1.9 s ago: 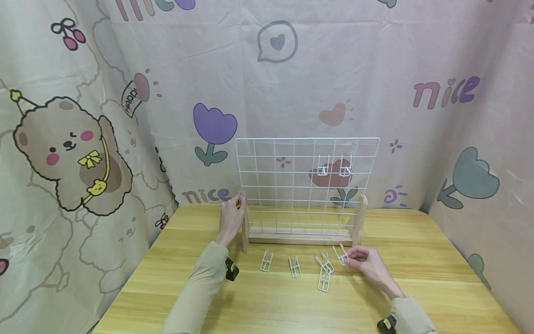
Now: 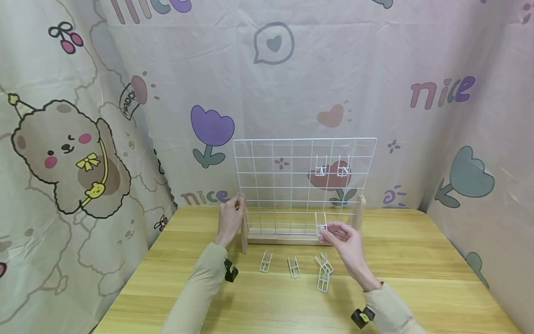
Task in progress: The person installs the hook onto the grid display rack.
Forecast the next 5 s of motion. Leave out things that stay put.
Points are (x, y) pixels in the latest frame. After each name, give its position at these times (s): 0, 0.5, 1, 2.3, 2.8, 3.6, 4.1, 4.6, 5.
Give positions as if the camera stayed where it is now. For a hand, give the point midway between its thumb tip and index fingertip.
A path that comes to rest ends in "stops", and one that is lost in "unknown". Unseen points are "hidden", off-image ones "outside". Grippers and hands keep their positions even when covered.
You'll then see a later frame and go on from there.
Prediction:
white wire hook: (321, 225) (313, 211) (308, 197) (301, 166) (301, 162) (303, 167) stops
right hand: (319, 232) (310, 218) (305, 204) (298, 171) (298, 167) (298, 172) (301, 178) (304, 189) (308, 209)

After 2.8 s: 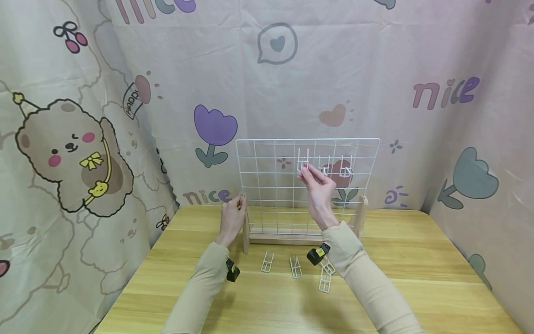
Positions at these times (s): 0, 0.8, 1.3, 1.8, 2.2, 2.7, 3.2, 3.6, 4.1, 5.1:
white wire hook: (325, 283) (325, 283) (325, 283) (325, 283) (325, 283) (325, 283) (325, 283) (325, 282) (328, 281) (349, 276)
right hand: (300, 167) (301, 172) (303, 179) (306, 189) (310, 209) (319, 241) (321, 268) (323, 276) (327, 276) (349, 271)

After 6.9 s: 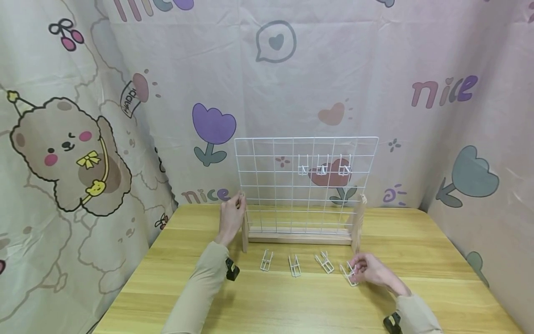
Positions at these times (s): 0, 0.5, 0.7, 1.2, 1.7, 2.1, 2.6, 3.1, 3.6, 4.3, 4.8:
white wire hook: (349, 275) (348, 273) (348, 273) (347, 265) (348, 253) (349, 246) (351, 236) (352, 224) (355, 212) (357, 198) (357, 193)
right hand: (349, 279) (348, 280) (348, 279) (346, 271) (347, 259) (349, 253) (350, 243) (352, 231) (355, 217) (357, 203) (357, 198)

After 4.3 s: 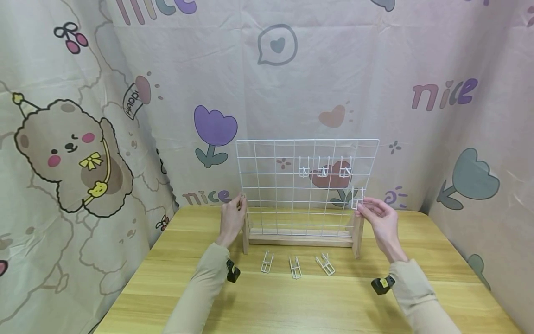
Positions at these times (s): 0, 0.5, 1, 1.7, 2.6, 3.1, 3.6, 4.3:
right hand: (358, 204) (357, 200) (356, 202) (354, 206) (357, 211) (352, 221) (342, 240) (326, 259)

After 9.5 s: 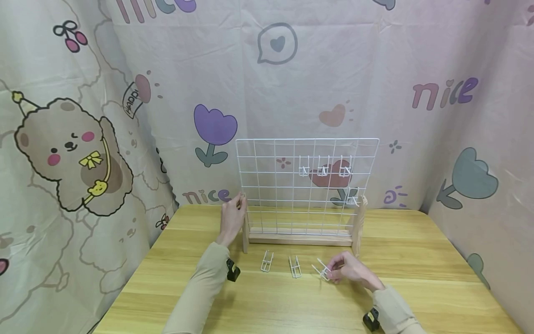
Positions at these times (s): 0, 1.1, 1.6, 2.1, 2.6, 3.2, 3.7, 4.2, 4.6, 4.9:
white wire hook: (323, 271) (317, 262) (314, 257) (309, 251) (302, 243) (297, 232) (291, 222) (286, 212) (279, 204) (272, 199)
right hand: (324, 280) (317, 271) (313, 266) (308, 260) (300, 252) (294, 241) (287, 230) (282, 220) (275, 211) (269, 206)

